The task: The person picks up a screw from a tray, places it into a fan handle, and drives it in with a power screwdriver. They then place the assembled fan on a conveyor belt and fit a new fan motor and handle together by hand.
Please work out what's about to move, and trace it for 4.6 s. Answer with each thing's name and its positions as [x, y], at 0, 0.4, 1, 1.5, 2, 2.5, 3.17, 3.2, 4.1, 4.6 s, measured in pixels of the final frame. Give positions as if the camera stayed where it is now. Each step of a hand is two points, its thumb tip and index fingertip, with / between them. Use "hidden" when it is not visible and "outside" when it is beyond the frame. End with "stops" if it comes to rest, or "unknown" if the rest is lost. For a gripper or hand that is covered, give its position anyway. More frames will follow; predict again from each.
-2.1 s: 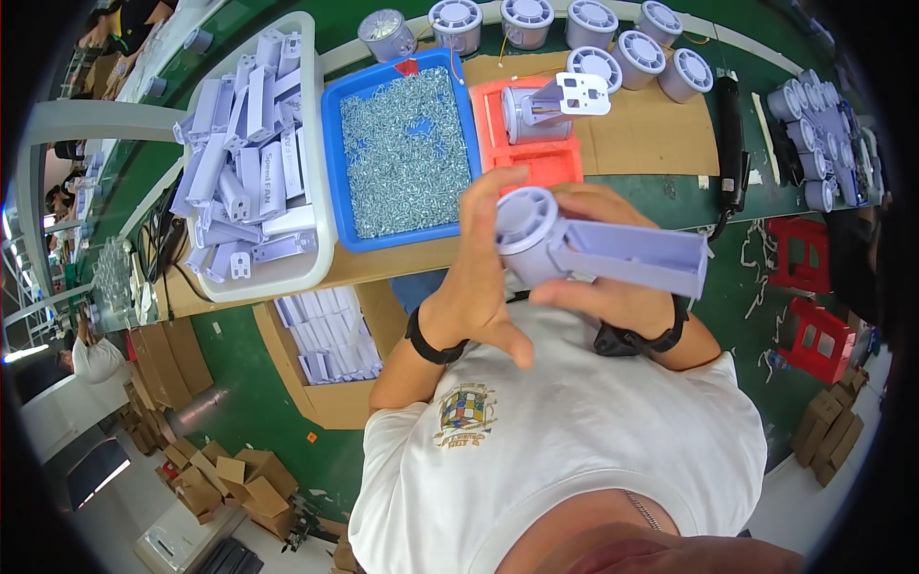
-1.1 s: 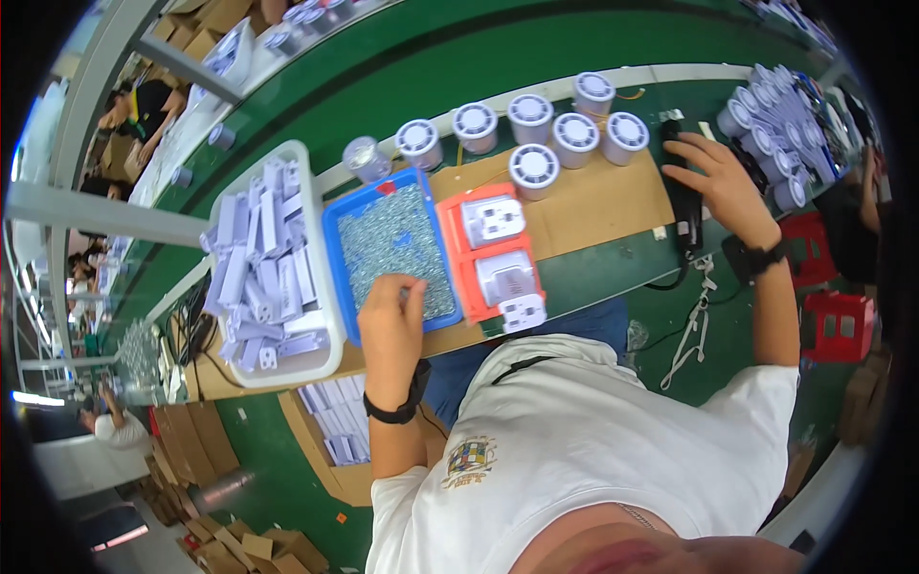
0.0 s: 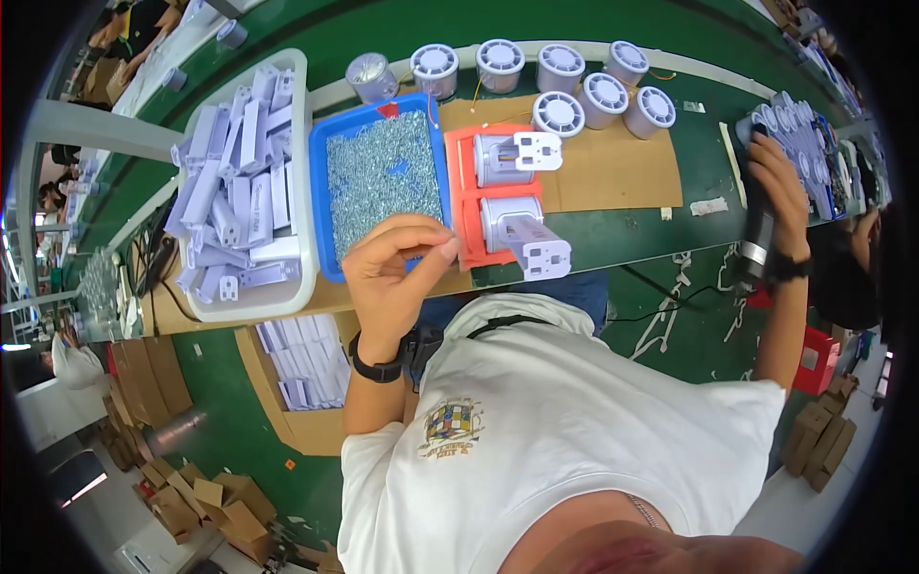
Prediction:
black power screwdriver: [758, 208] [844, 310] [841, 383] [797, 314] [781, 305] [785, 331] [752, 327] [750, 327] [759, 349] [734, 339]
small silver screw: [457, 235] [503, 247] [518, 235] [527, 243] [530, 243] hidden hidden hidden hidden hidden
left hand: [448, 245]/[442, 234] [480, 258]/[485, 241] [497, 250]/[506, 238] [517, 246]/[512, 235] [516, 253]/[513, 241] [520, 250]/[522, 237] [511, 258]/[519, 237] [511, 258]/[519, 236] [519, 263]/[516, 231] [522, 260]/[516, 229]
right hand: [755, 180]/[752, 163] [853, 342]/[859, 295] unknown

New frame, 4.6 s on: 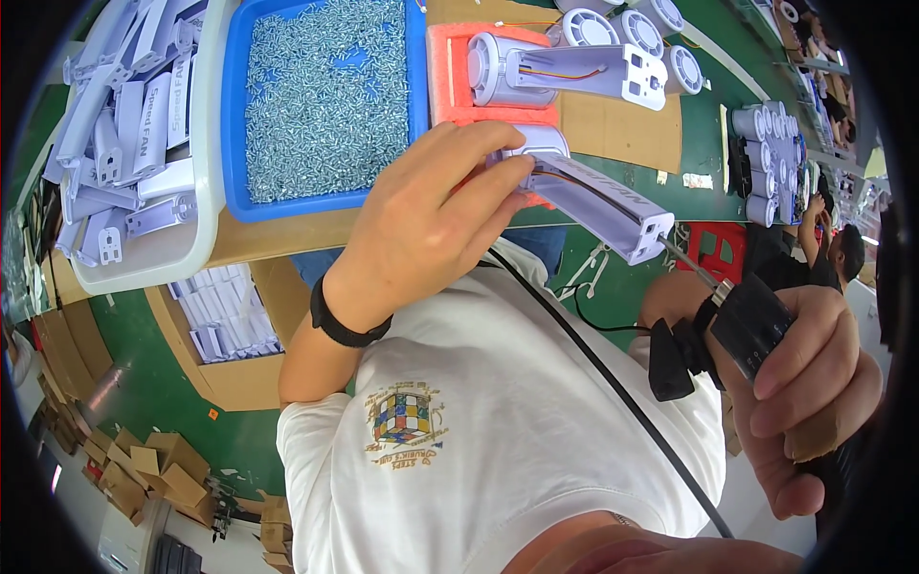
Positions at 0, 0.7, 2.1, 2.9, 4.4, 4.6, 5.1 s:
black power screwdriver: [783, 370] [779, 353] [794, 344] [786, 342] [789, 347] [789, 347] [780, 369]
small silver screw: hidden hidden [503, 166] [534, 170] [527, 181] hidden hidden
left hand: [512, 203]/[522, 164] [509, 202]/[517, 164] [468, 182]/[483, 161] [512, 190]/[532, 155] [495, 193]/[516, 173] [492, 196]/[517, 176] [492, 197]/[514, 167]
right hand: [777, 525]/[789, 455] [795, 514]/[800, 434] [809, 483]/[823, 422] [814, 469]/[806, 412] [804, 488]/[836, 427] [807, 487]/[836, 426] [784, 496]/[834, 438]

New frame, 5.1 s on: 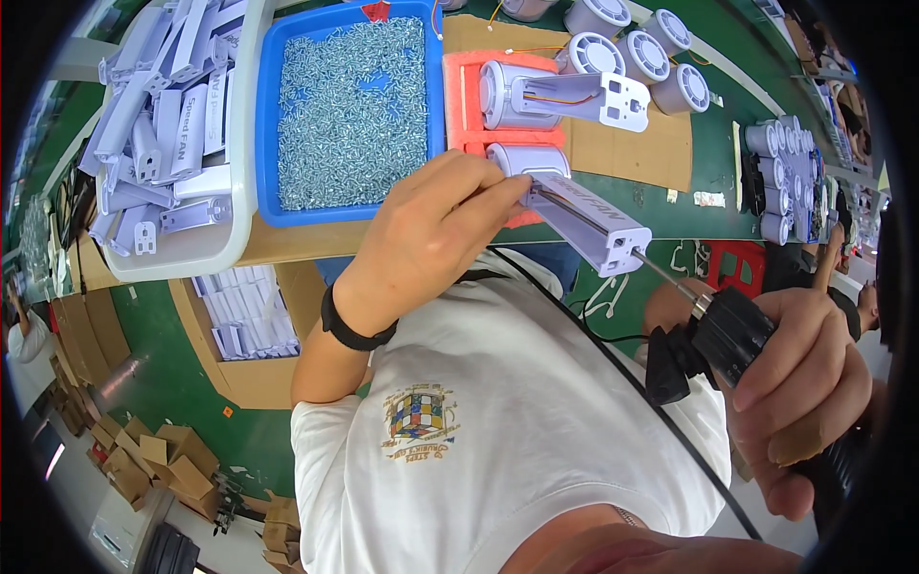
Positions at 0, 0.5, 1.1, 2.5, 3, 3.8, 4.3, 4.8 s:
black power screwdriver: [773, 380] [764, 370] [776, 357] [784, 353] [783, 356] [774, 363] [766, 359] [789, 385]
left hand: [502, 213]/[521, 186] [507, 213]/[525, 179] [511, 210]/[519, 179] [504, 208]/[497, 213] [514, 211]/[508, 211] [509, 206]/[523, 185] [509, 212]/[521, 185] [517, 212]/[515, 177]

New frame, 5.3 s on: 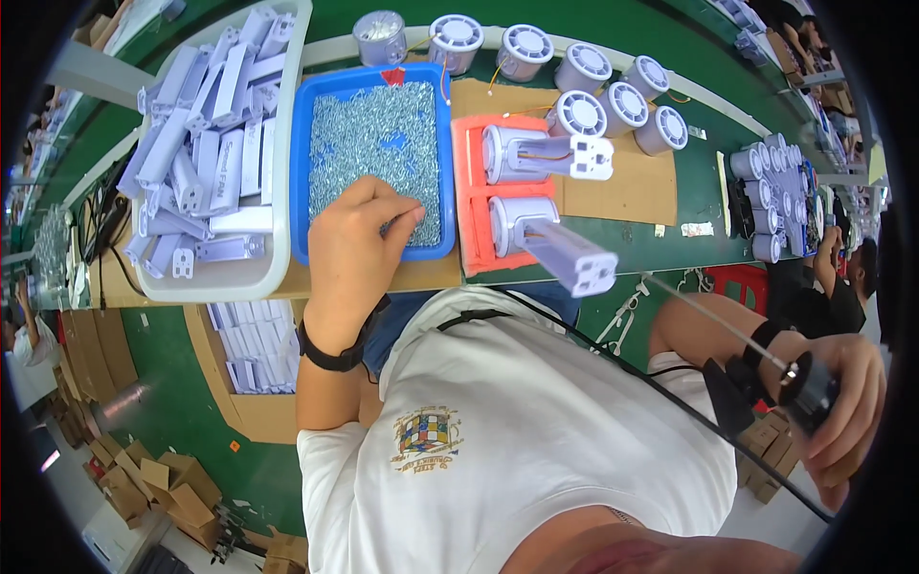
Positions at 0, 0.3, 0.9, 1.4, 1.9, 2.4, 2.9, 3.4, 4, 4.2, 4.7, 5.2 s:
black power screwdriver: [826, 402] [824, 371] [810, 295] [781, 245] [780, 253] [780, 249] [781, 261] [752, 227] [753, 200] [791, 263] [792, 268] [777, 236]
small silver screw: hidden [415, 190] [459, 190] [515, 175] [516, 181] [518, 182] hidden hidden hidden hidden hidden hidden
small silver screw: hidden hidden hidden hidden hidden hidden hidden hidden hidden hidden [422, 178] [497, 138]
left hand: [413, 214]/[409, 211] [409, 199]/[409, 190] [448, 193]/[448, 182] [500, 185]/[498, 179] [496, 190]/[499, 188] [498, 194]/[501, 188] [507, 186]/[516, 157] [511, 189]/[516, 164] [507, 186]/[509, 143] [458, 180]/[456, 143] [417, 187]/[413, 181] [484, 152]/[492, 131]

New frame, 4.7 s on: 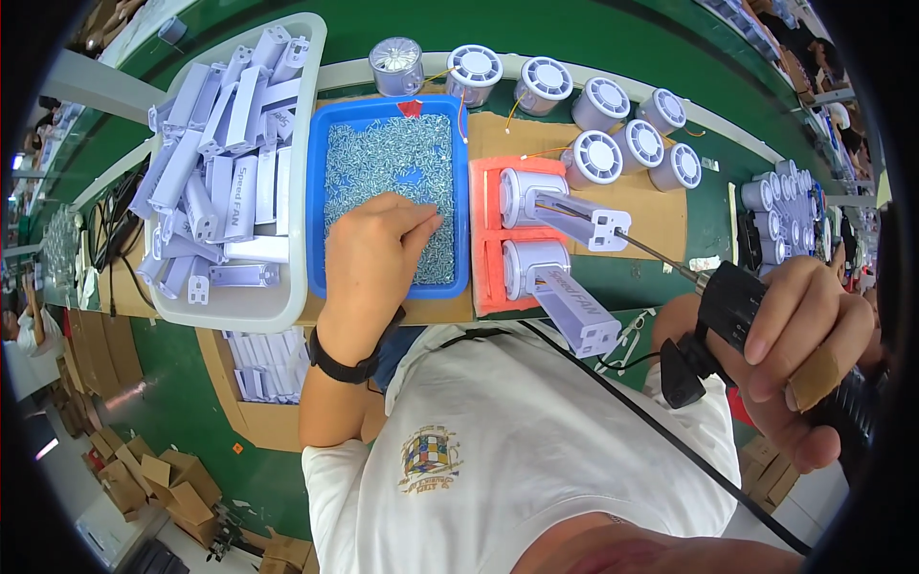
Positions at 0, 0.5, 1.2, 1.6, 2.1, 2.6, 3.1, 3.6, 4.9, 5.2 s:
black power screwdriver: [785, 349] [778, 311] [765, 311] [771, 314] [769, 302] [768, 308] [763, 313] [752, 294] [787, 318] [776, 317]
small silver screw: [438, 214] [516, 182] [528, 207] [531, 208] [535, 211] hidden hidden hidden hidden hidden
small silver screw: hidden hidden hidden hidden hidden hidden hidden hidden [481, 229] [529, 211]
left hand: [433, 223]/[429, 216] [501, 195]/[511, 175] [509, 214]/[524, 193] [511, 217]/[527, 197] [511, 220]/[527, 203] [518, 223]/[534, 197] [517, 220]/[526, 194] [521, 221]/[529, 194] [472, 239]/[467, 234] [509, 217]/[511, 210]
right hand: [788, 487]/[854, 400] [814, 434]/[830, 367] [815, 424]/[798, 372] [816, 419]/[803, 366] [818, 412]/[850, 320] [822, 425]/[841, 340] [809, 446]/[840, 347] [801, 428]/[842, 314] [821, 443]/[855, 361] [822, 434]/[817, 374]

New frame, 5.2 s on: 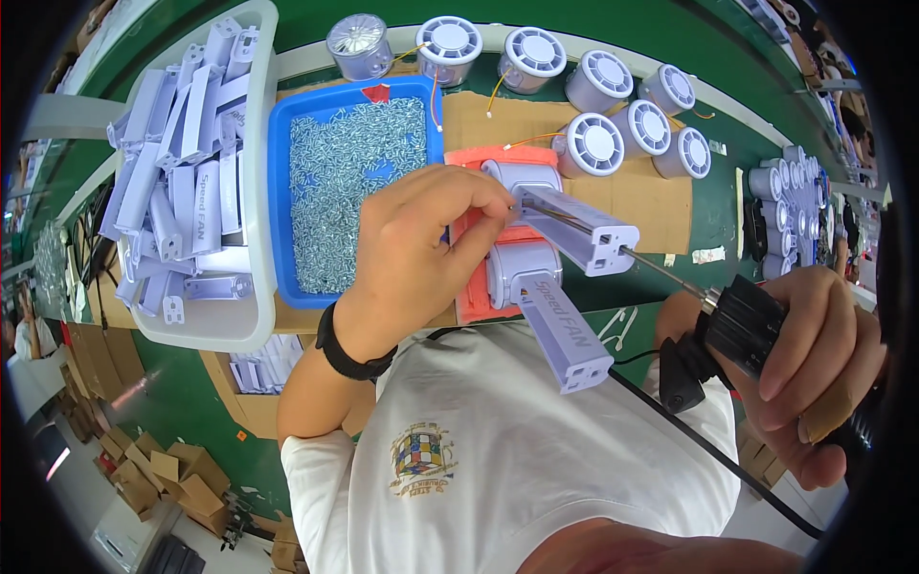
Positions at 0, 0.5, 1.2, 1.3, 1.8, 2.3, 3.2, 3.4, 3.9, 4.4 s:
black power screwdriver: [787, 356] [784, 355] [777, 364] [772, 366] [764, 351] [786, 325] [789, 366] [787, 354] [784, 340] [779, 346]
left hand: [493, 215]/[495, 210] [500, 215]/[504, 209] [505, 219]/[508, 193] [503, 219]/[507, 189] [506, 216]/[514, 182] [503, 209]/[506, 183] [451, 204]/[453, 195] [473, 209]/[478, 199] [386, 194]/[386, 184] [414, 201]/[409, 201]

